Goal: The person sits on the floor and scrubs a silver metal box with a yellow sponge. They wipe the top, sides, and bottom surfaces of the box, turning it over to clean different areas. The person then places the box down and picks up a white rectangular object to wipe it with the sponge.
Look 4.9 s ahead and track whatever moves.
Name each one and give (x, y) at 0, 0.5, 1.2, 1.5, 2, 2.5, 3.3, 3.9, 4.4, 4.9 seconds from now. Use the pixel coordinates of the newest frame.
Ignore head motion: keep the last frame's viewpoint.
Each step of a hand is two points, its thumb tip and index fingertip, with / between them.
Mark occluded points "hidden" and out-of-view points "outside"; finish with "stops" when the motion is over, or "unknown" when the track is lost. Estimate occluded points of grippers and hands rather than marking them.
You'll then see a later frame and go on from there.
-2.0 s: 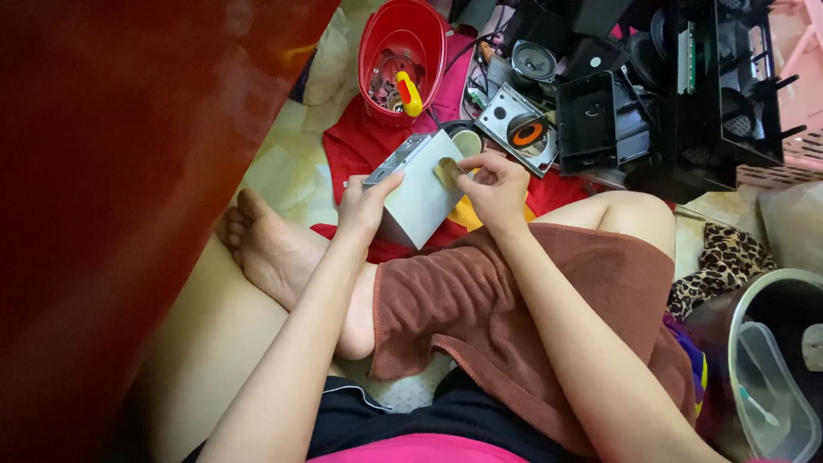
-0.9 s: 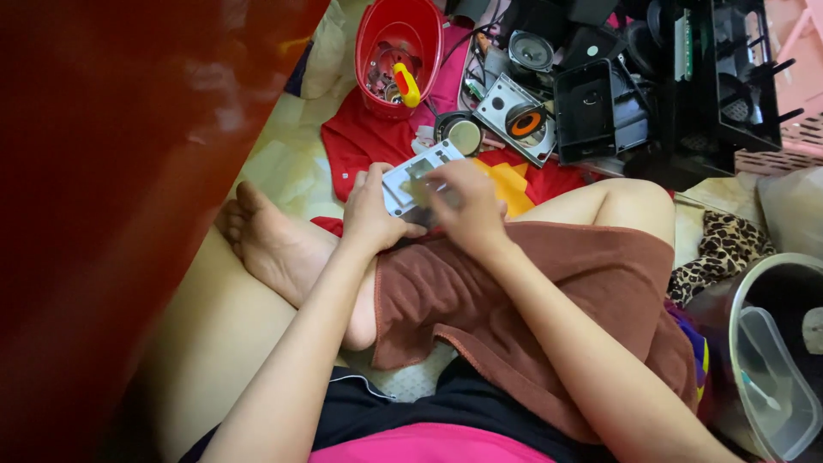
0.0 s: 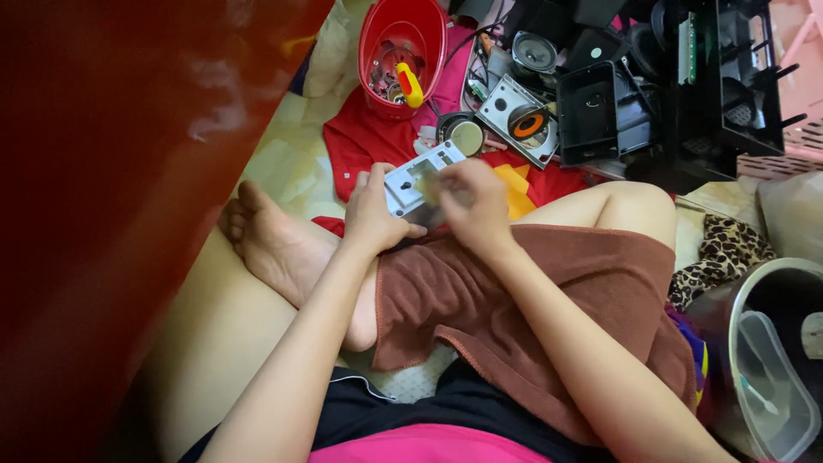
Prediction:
small yellow-green scouring sponge: (433, 186) (436, 184) (436, 189) (456, 177) (469, 172) (474, 172) (460, 191) (457, 187) stops
right hand: (440, 190)/(436, 178) (442, 187)/(439, 174) (440, 187)/(442, 175) (465, 182)/(461, 165) (474, 177)/(477, 168) (484, 182)/(483, 162) (457, 193)/(448, 185) (454, 191)/(448, 186) (448, 195)/(444, 189) (445, 198)/(445, 186)

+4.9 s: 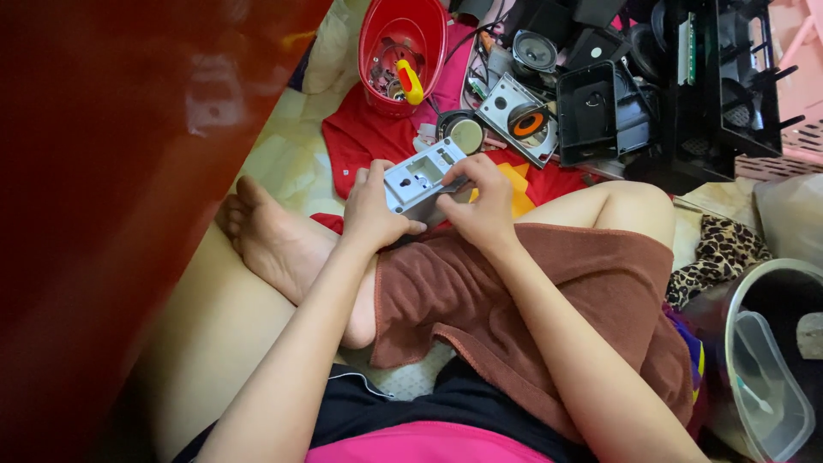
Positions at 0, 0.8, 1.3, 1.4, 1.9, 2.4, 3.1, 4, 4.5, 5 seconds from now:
small yellow-green scouring sponge: (451, 188) (479, 177) (476, 182) (477, 181) (476, 179) (478, 182) (480, 185) (484, 179) (470, 185) (472, 174)
left hand: (422, 231)/(393, 174) (424, 231)/(395, 173) (422, 232)/(393, 175) (422, 231)/(393, 174) (423, 234)/(394, 176) (423, 233)/(394, 175) (425, 234)/(395, 177) (424, 233)/(393, 175) (423, 233)/(393, 177) (433, 189)/(406, 189)
right hand: (444, 196)/(444, 184) (465, 184)/(465, 170) (463, 189)/(464, 177) (465, 188)/(467, 174) (464, 184)/(466, 171) (466, 189)/(469, 176) (467, 193)/(467, 178) (473, 186)/(474, 171) (459, 191)/(461, 178) (464, 171)/(471, 166)

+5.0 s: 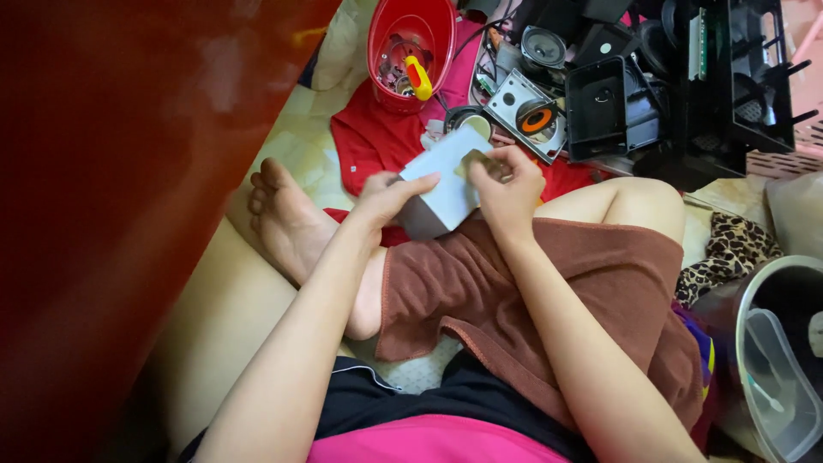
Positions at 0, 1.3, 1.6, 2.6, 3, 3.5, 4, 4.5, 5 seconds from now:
small yellow-green scouring sponge: (481, 165) (470, 166) (478, 162) (444, 169) (478, 167) (472, 167) (465, 180) (470, 160) (469, 145)
left hand: (442, 179)/(414, 180) (435, 177)/(410, 195) (448, 189)/(394, 163) (442, 226)/(421, 134) (444, 231)/(435, 134) (443, 229)/(434, 134) stops
right hand: (473, 161)/(480, 156) (465, 166)/(474, 159) (475, 161)/(484, 157) (443, 164)/(450, 163) (481, 161)/(488, 162) (473, 166)/(480, 166) (465, 179)/(471, 176) (465, 160)/(458, 149) (482, 153)/(471, 130)

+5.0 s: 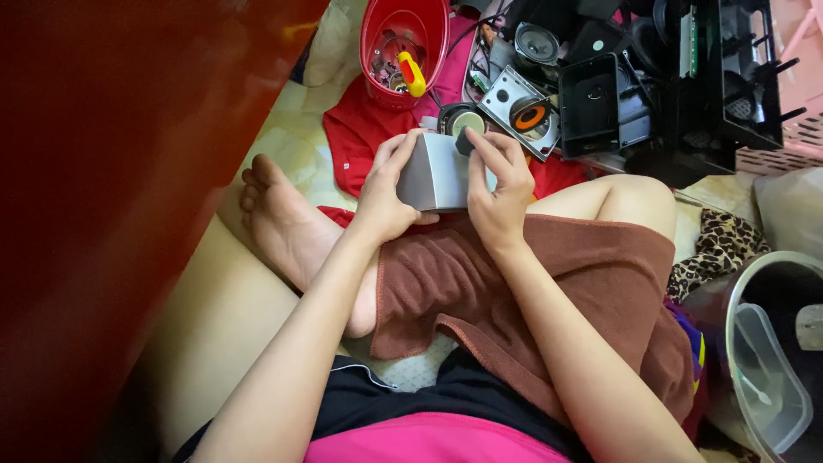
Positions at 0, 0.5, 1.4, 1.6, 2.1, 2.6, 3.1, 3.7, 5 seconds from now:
silver speaker box casing: (445, 172) (447, 172) (449, 171) (447, 170) (448, 169) (430, 181) stops
small yellow-green scouring sponge: (465, 141) (443, 155) (443, 162) (455, 160) (454, 159) (438, 169) (437, 163) (446, 161) (454, 162)
left hand: (441, 221)/(424, 129) (439, 222)/(420, 128) (439, 219)/(414, 127) (439, 219)/(416, 126) (437, 218)/(413, 125) (396, 204)/(374, 148) (401, 163)/(365, 165) stops
right hand: (478, 150)/(467, 127) (445, 170)/(444, 160) (453, 177)/(443, 172) (466, 172)/(457, 167) (464, 172)/(457, 166) (450, 181)/(442, 173) (447, 169)/(437, 167) (457, 168)/(449, 165) (461, 168)/(455, 164)

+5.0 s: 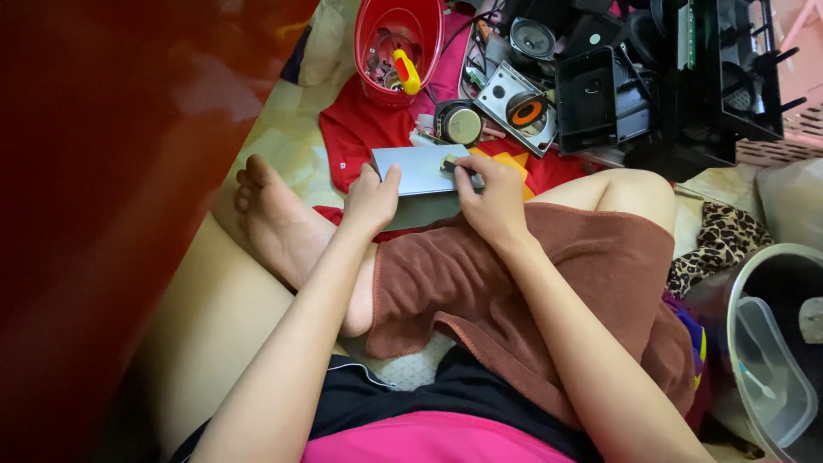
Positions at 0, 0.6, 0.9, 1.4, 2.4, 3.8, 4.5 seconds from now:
small yellow-green scouring sponge: (451, 165) (448, 169) (444, 165) (442, 173) (402, 169) (415, 165) (414, 165)
left hand: (398, 165)/(367, 169) (397, 165)/(366, 168) (397, 165)/(366, 169) (401, 169)/(366, 170) (382, 168)/(394, 198) (364, 176)/(415, 183) (365, 176)/(415, 183)
right hand: (459, 170)/(452, 166) (457, 176)/(450, 173) (452, 174)/(444, 171) (449, 182)/(441, 181) (413, 178)/(403, 172) (423, 169)/(412, 163) (424, 175)/(411, 166)

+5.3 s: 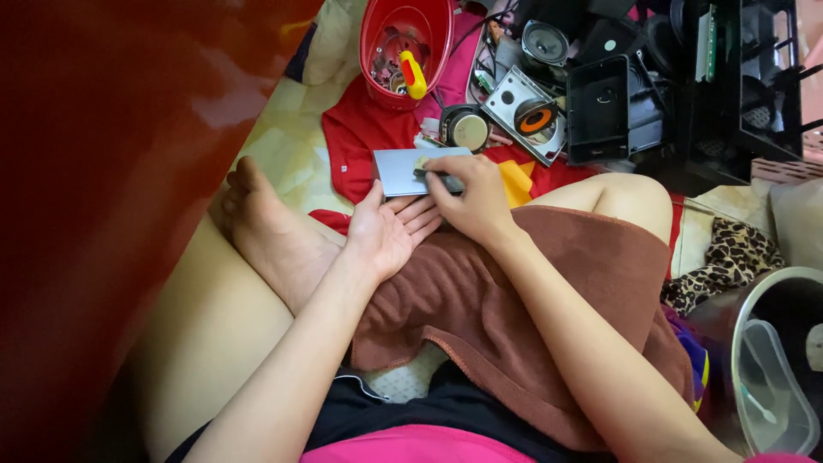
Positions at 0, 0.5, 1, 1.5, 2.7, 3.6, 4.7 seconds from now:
small yellow-green scouring sponge: (424, 168) (434, 162) (438, 165) (432, 169) (417, 169) (431, 162) (450, 162)
right hand: (433, 179)/(422, 169) (442, 169)/(434, 160) (444, 169)/(439, 163) (438, 174)/(432, 167) (427, 178)/(420, 171) (439, 170)/(430, 162) (454, 163)/(450, 159)

